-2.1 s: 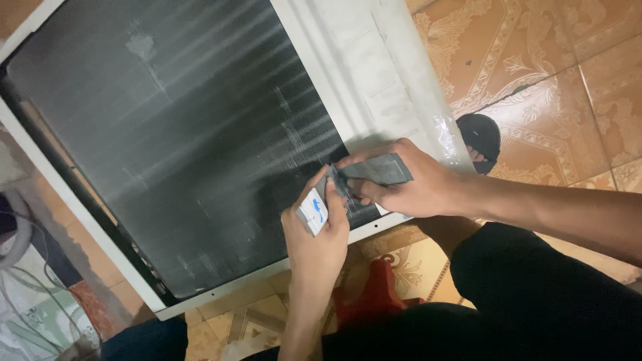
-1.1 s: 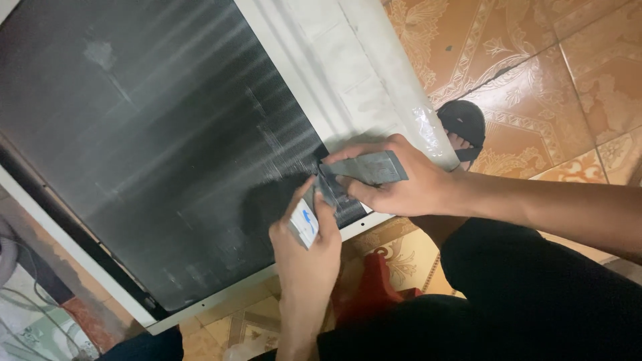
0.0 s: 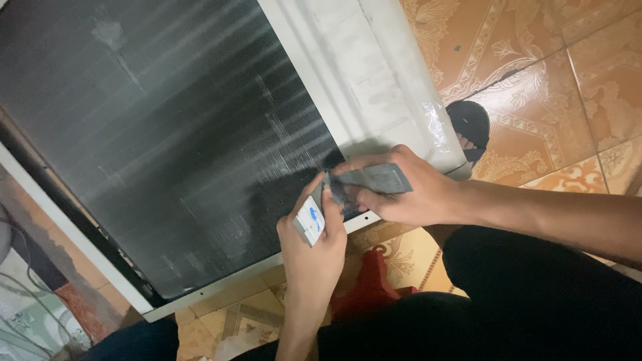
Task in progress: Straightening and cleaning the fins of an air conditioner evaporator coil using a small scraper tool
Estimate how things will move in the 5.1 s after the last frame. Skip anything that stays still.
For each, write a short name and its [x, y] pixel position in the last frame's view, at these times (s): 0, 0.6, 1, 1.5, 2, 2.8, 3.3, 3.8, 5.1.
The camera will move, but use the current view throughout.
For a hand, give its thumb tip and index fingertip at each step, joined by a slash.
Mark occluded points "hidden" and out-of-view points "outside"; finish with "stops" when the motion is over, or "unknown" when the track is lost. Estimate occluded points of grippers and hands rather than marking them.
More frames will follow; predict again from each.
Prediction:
plain gray metal scraper: [374, 179] [381, 183] [378, 186] [387, 180] [385, 190] [384, 192] [382, 195] [385, 195] [392, 191]
right hand: [367, 197]/[339, 179] [366, 196]/[345, 178] [367, 197]/[344, 181] [372, 194]/[348, 175] [370, 202]/[346, 178] [367, 204]/[344, 178] [364, 207]/[342, 181] [366, 204]/[343, 180] [373, 204]/[353, 184]

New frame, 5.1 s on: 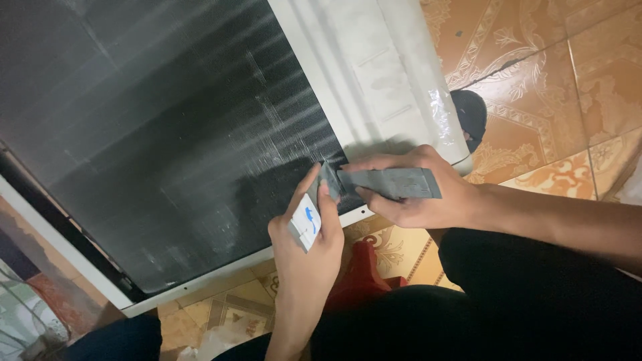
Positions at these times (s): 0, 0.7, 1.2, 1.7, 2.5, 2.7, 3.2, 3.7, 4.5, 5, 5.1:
plain gray metal scraper: [391, 183] [386, 180] [381, 184] [390, 182] [388, 175] [390, 176] [384, 176] [382, 175] [378, 173] [376, 178] [377, 178]
right hand: [370, 196]/[350, 175] [367, 196]/[349, 175] [366, 197]/[345, 176] [367, 196]/[344, 180] [368, 189]/[346, 165] [366, 189]/[346, 165] [363, 189]/[343, 165] [360, 188]/[339, 164] [363, 185]/[341, 163] stops

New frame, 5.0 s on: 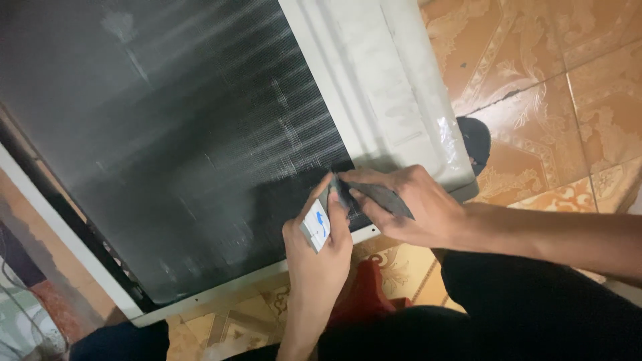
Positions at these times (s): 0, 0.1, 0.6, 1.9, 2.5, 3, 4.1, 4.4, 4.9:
metal scraper with white and blue label: [319, 216] [318, 217] [320, 221] [316, 240] [319, 251] [326, 259] [326, 267] [330, 271] [327, 274]
plain gray metal scraper: [381, 198] [382, 198] [383, 186] [452, 179] [427, 205] [405, 221] [388, 232] [388, 238] [405, 239]
left hand: [336, 203]/[333, 184] [336, 203]/[334, 184] [338, 208]/[336, 187] [328, 233]/[331, 207] [337, 251]/[343, 228] [342, 255]/[344, 230] [343, 262]/[341, 234] [346, 265]/[343, 238] [348, 264]/[346, 235]
right hand: [370, 204]/[346, 180] [368, 202]/[347, 181] [363, 196]/[345, 180] [400, 201]/[398, 170] [395, 216]/[391, 199] [374, 223]/[363, 213] [376, 239]/[352, 230] [373, 243]/[350, 229] [379, 253]/[359, 245]

